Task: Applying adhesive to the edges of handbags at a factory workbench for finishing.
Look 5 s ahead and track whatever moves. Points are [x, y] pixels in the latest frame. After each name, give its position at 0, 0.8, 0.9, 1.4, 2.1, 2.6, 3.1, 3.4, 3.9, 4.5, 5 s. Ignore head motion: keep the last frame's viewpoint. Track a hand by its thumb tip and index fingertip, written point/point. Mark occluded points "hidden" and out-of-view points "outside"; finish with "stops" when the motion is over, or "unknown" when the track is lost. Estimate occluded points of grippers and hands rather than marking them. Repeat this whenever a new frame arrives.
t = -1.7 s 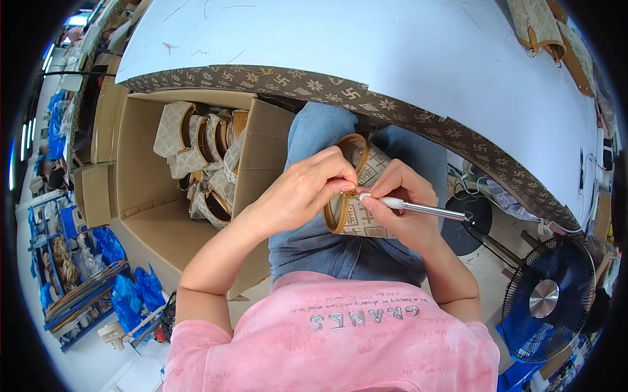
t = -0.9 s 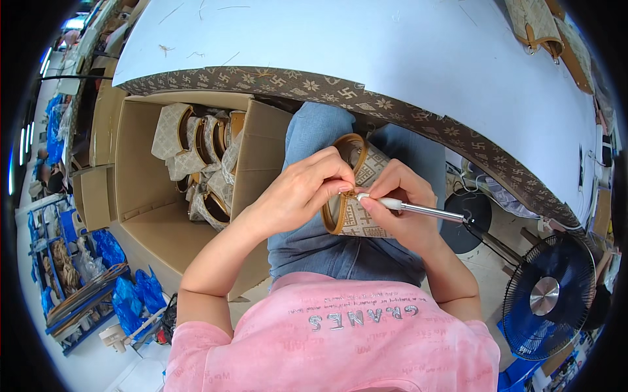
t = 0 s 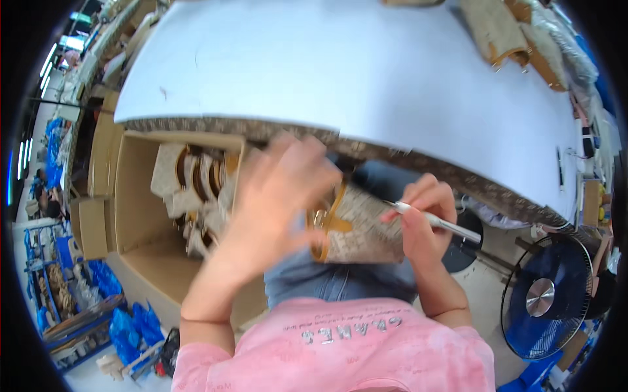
white and silver pen-shaped tool: [435, 221] [538, 203] [538, 199] [492, 230] [371, 202] [363, 199] [391, 195] [390, 206] [380, 220] stops
beige patterned handbag with tan trim: [357, 225] [258, 238] [245, 240] [186, 245] stops
beige patterned handbag with tan trim: [494, 31] [514, 26] [504, 21] [331, 185] [312, 252] [318, 249] [323, 244] stops
left hand: [319, 221]/[330, 171] [473, 30]/[504, 38] [477, 31]/[499, 35] [296, 262]/[283, 242] [276, 209]/[285, 195] [308, 207]/[310, 190] [307, 200]/[312, 190] [305, 209]/[312, 201] [308, 216]/[316, 211] stops
right hand: [410, 209]/[411, 200] [551, 178]/[548, 167] [551, 174]/[549, 163] [451, 191]/[483, 171] [341, 201]/[357, 191] [332, 198]/[344, 193] [379, 185]/[363, 187] [347, 201]/[338, 193] [336, 209]/[342, 204] stops

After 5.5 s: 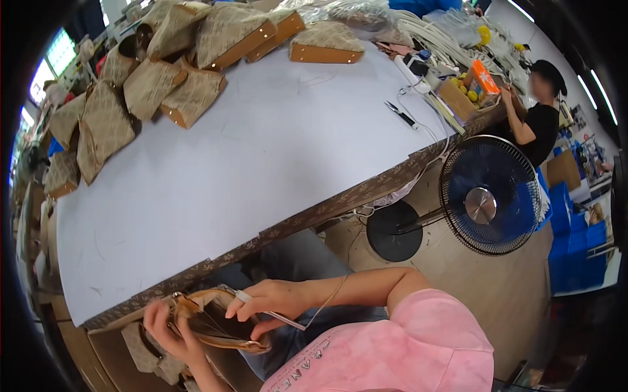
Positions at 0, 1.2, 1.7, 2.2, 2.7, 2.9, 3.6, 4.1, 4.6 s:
white and silver pen-shaped tool: [269, 312] [252, 324] [255, 328] [257, 320] [255, 321] [255, 321] [250, 316] [259, 316] [266, 329]
beige patterned handbag with tan trim: [218, 319] [203, 320] [202, 321] [206, 317] [206, 318] [208, 318] [209, 315] [211, 315] [206, 320]
left hand: [178, 311]/[167, 309] [219, 335]/[211, 335] [216, 338]/[206, 341] [222, 334]/[214, 339] [222, 333]/[214, 340] [222, 332]/[215, 339] [215, 323]/[208, 330] [219, 335]/[214, 337] [229, 342]/[223, 338]
right hand: [255, 334]/[248, 317] [233, 334]/[238, 329] [236, 340]/[241, 337] [238, 332]/[241, 327] [237, 331]/[238, 326] [236, 330]/[238, 326] [234, 322]/[236, 318] [243, 322]/[244, 320] [244, 340]/[245, 338]

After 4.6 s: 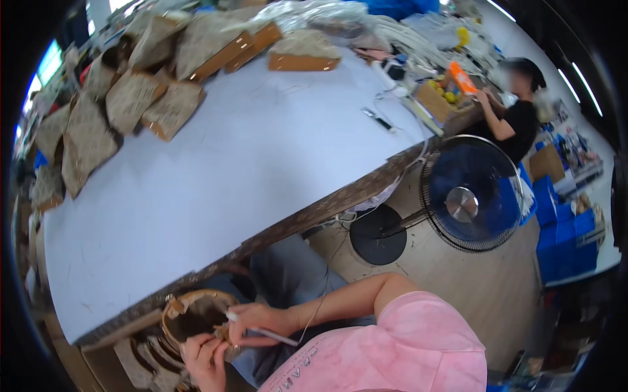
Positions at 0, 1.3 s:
white and silver pen-shaped tool: [261, 330] [254, 289]
left hand: [224, 343]/[217, 339] [239, 338]/[232, 333]
right hand: [239, 341]/[240, 339] [241, 308]/[244, 303]

